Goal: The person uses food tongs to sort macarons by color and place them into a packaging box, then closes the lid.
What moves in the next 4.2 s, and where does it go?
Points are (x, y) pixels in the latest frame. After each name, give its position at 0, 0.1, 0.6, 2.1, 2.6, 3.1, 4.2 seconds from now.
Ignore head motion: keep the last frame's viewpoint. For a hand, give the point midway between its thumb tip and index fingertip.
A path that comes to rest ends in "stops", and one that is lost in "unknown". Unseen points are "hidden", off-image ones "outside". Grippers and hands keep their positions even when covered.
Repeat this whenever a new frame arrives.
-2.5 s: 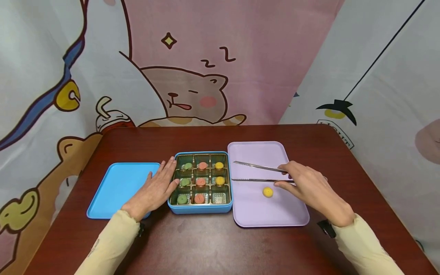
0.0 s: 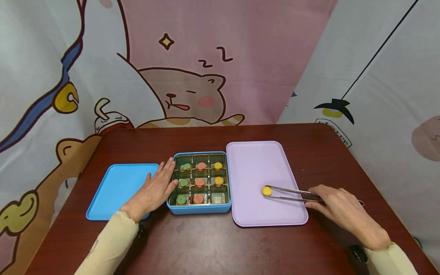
metal food tongs: (313, 197) (313, 197) (313, 196) (306, 187) (303, 185) (296, 181) (282, 176)
yellow macaron: (267, 191) (267, 191) (266, 190) (259, 181) (254, 178) (248, 175) (232, 173)
right hand: (314, 200) (313, 200) (314, 200) (307, 192) (304, 189) (297, 186) (282, 180)

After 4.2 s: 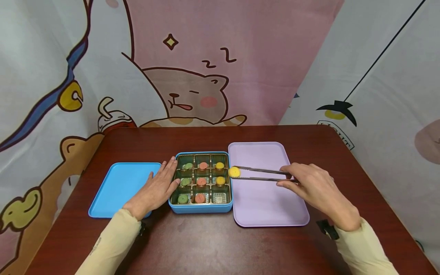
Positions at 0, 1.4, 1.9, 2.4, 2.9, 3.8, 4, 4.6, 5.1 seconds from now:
metal food tongs: (284, 176) (268, 184) (267, 186) (265, 187) (263, 184) (261, 181) (261, 181) (271, 182) (291, 177)
yellow macaron: (234, 173) (221, 186) (220, 190) (220, 192) (219, 192) (220, 195) stops
right hand: (284, 181) (269, 187) (268, 190) (267, 192) (265, 190) (264, 189) (264, 188) (273, 186) (291, 181)

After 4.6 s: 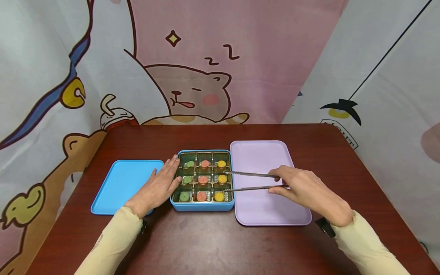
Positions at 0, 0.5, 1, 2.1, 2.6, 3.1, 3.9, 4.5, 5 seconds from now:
metal food tongs: (274, 181) (293, 177) (314, 177) (337, 181) (341, 186) (343, 188) stops
right hand: (275, 185) (294, 181) (311, 177) (339, 183) (344, 188) (346, 191) (311, 178) (256, 188) (240, 187)

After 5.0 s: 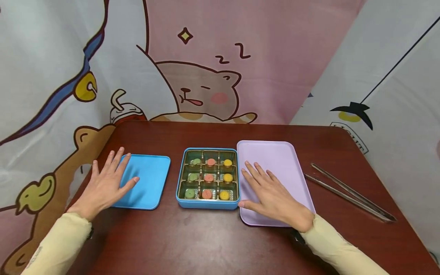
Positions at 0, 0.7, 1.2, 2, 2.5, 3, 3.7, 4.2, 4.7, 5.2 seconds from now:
blue square box lid: (136, 181) (136, 181) (136, 182) (136, 176) (132, 168) (135, 154) (167, 144) (193, 141) (208, 139) (210, 137)
left hand: (137, 167) (118, 172) (115, 175) (114, 158) (106, 149) (103, 140) (131, 132) (156, 130) (174, 128) (178, 129)

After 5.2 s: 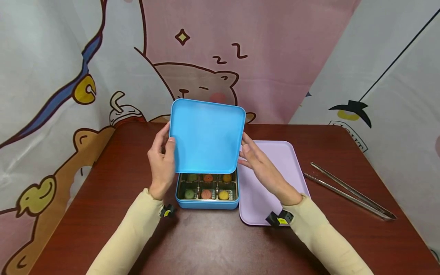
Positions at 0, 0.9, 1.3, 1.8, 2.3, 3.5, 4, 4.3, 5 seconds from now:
blue square box lid: (207, 137) (211, 136) (211, 133) (209, 130) (212, 136) (216, 155) (215, 165) (213, 168) (210, 172)
left hand: (176, 130) (182, 134) (182, 133) (178, 131) (177, 136) (187, 152) (193, 172) (192, 177) (192, 182)
right hand: (247, 136) (250, 137) (250, 135) (250, 139) (253, 144) (249, 159) (245, 175) (243, 179) (239, 182)

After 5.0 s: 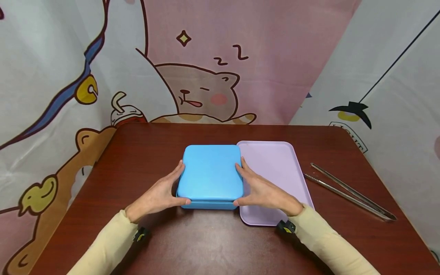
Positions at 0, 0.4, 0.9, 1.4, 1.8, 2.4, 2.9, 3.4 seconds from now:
left hand: (192, 182) (191, 183) (190, 184) (190, 185) (190, 186) (200, 164) unknown
right hand: (239, 183) (238, 184) (237, 185) (236, 185) (237, 186) (234, 170) (231, 165) (231, 165)

